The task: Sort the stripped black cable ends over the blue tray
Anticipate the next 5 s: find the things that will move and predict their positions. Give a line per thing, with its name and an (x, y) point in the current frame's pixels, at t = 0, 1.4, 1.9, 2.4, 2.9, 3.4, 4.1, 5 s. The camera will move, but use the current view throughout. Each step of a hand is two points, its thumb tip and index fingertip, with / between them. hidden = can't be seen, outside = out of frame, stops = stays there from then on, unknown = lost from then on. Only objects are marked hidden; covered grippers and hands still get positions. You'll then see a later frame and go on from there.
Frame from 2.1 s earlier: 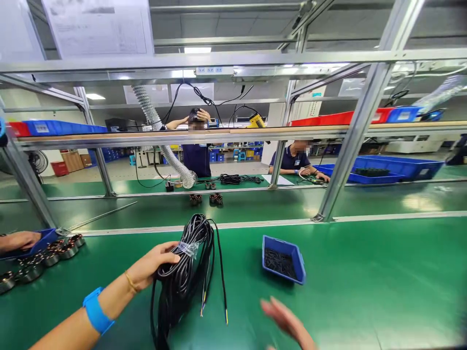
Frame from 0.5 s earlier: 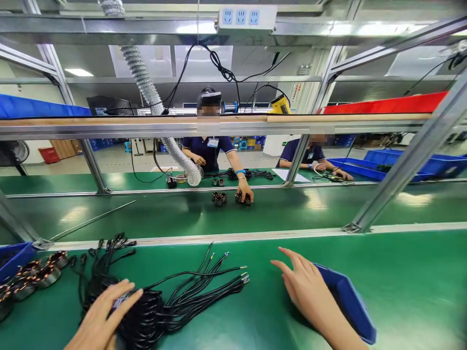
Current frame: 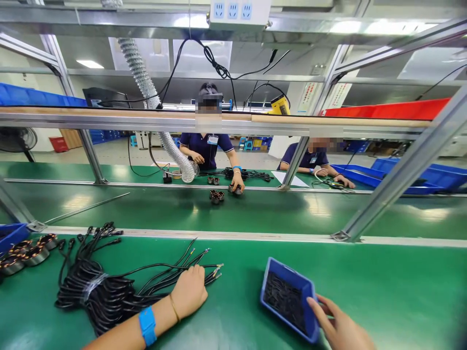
small blue tray of black sleeves: (289, 298) (200, 299) stops
bunch of stripped black cable ends: (207, 278) (165, 285) (166, 283) (163, 279) (185, 272) (180, 273) (185, 277) (182, 280)
left hand: (198, 284)/(202, 280) (178, 287)/(180, 297) (176, 294)/(183, 282) (174, 283)/(179, 281) (195, 273)/(194, 283) (191, 275)/(190, 285) (195, 281)/(196, 290) (194, 283)/(191, 294)
right hand: (312, 300)/(308, 301) (165, 312)/(164, 285) unknown

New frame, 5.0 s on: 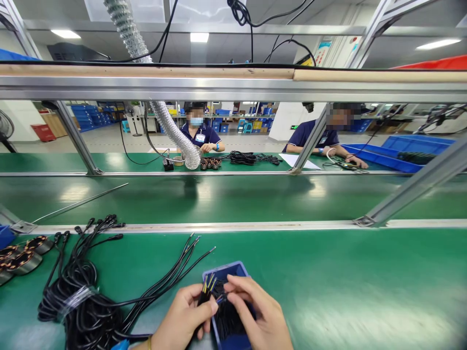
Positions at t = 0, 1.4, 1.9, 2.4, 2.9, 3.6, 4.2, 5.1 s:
bunch of stripped black cable ends: (206, 293) (208, 295) (207, 293) (212, 306) (207, 294) (211, 287) stops
left hand: (223, 298)/(217, 306) (220, 303)/(220, 304) (222, 304)/(218, 301) (231, 330)/(220, 320) (223, 301)/(221, 301) (231, 289)/(221, 298) (229, 292)/(220, 301) (226, 294)/(218, 302)
right hand: (233, 293)/(226, 278) (224, 292)/(219, 290) (221, 296)/(215, 302) (237, 343)/(229, 348) (220, 309)/(218, 307) (239, 289)/(229, 293) (240, 292)/(229, 297) (234, 288)/(229, 287)

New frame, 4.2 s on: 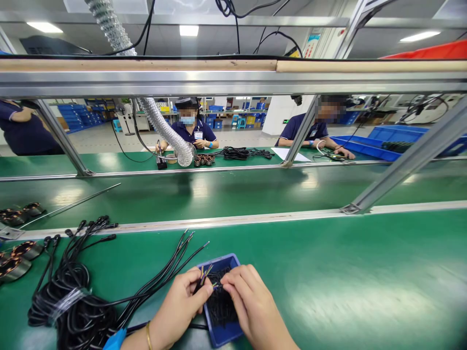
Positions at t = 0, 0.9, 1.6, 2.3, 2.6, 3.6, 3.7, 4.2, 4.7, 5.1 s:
left hand: (220, 284)/(213, 292) (217, 286)/(211, 294) (218, 288)/(213, 294) (220, 294)/(213, 300) (216, 294)/(212, 292) (216, 293)/(213, 293) (215, 291)/(212, 293) stops
right hand: (231, 283)/(221, 288) (225, 280)/(221, 279) (220, 285)/(214, 284) (219, 283)/(214, 282) (216, 286)/(207, 290) (219, 294)/(216, 296) (219, 292)/(214, 297) (226, 283)/(221, 288) (225, 283)/(221, 290) (216, 288)/(214, 298)

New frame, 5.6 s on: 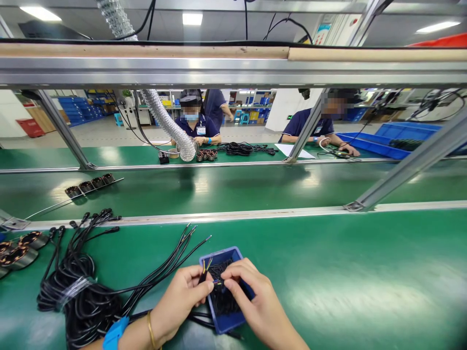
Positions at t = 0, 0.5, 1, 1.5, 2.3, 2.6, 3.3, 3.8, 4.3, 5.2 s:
left hand: (220, 282)/(212, 287) (224, 294)/(214, 298) (221, 281)/(215, 291) (223, 285)/(215, 293) (218, 290)/(206, 279) (215, 280)/(212, 276) (218, 282)/(212, 289) (219, 283)/(209, 285) (219, 281)/(212, 289) (219, 281)/(215, 285)
right hand: (228, 278)/(223, 282) (230, 286)/(223, 292) (228, 277)/(220, 280) (228, 280)/(217, 275) (215, 294)/(214, 295) (223, 303)/(221, 295) (225, 280)/(219, 287) (228, 281)/(220, 283) (229, 282)/(216, 270) (230, 281)/(216, 263)

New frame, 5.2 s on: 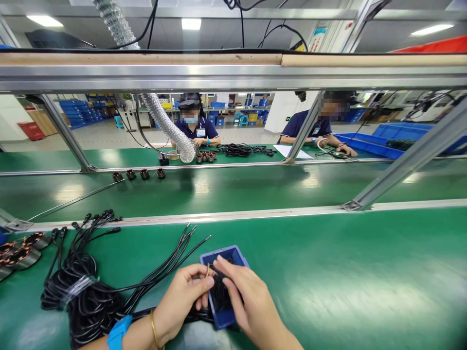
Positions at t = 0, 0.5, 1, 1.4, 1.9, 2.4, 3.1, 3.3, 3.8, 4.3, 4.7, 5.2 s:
bunch of stripped black cable ends: (208, 276) (210, 278) (210, 277) (210, 278) (205, 284) (205, 273) (212, 286) (211, 284) (212, 283) (213, 281) (213, 284) (214, 285)
left hand: (219, 277)/(215, 282) (221, 285)/(215, 287) (220, 283)/(214, 285) (222, 286)/(213, 285) (220, 296)/(206, 287) (208, 270)/(209, 276) (220, 287)/(211, 291) (219, 284)/(211, 288) (220, 284)/(211, 288) (221, 283)/(214, 285) (219, 285)/(213, 290) (223, 286)/(215, 292)
right hand: (230, 278)/(216, 260) (223, 277)/(219, 282) (226, 272)/(221, 274) (223, 275)/(220, 284) (224, 283)/(217, 286) (224, 298)/(223, 291) (223, 282)/(218, 284) (227, 278)/(226, 281) (223, 276)/(226, 282) (223, 278)/(218, 277) (232, 273)/(223, 263) (231, 276)/(220, 266)

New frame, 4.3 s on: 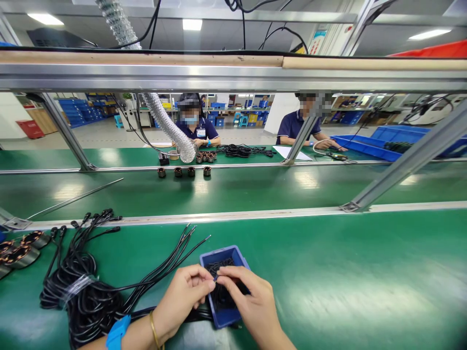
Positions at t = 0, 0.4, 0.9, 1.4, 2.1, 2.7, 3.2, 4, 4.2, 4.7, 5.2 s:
bunch of stripped black cable ends: (212, 280) (212, 283) (214, 284) (211, 279) (213, 285) (214, 287) (210, 286) (203, 324) stops
bunch of stripped black cable ends: (183, 247) (183, 247) (183, 247) (183, 247) (183, 247) (183, 247) (183, 247) (186, 253) (187, 249) (202, 267) (199, 263)
left hand: (220, 282)/(214, 284) (219, 284)/(213, 289) (223, 285)/(215, 291) (216, 279)/(211, 283) (220, 287)/(210, 290) (223, 289)/(212, 291) (214, 285)/(208, 271) (172, 269)/(175, 265) (176, 261)/(174, 266) (212, 259)/(215, 276) (210, 286)/(205, 272)
right hand: (222, 277)/(217, 276) (231, 273)/(223, 263) (230, 275)/(220, 265) (226, 276)/(215, 263) (224, 274)/(217, 276) (223, 278)/(217, 283) (220, 282)/(217, 290) (218, 341)/outside (228, 279)/(222, 282) (220, 273)/(218, 279) (221, 281)/(215, 270)

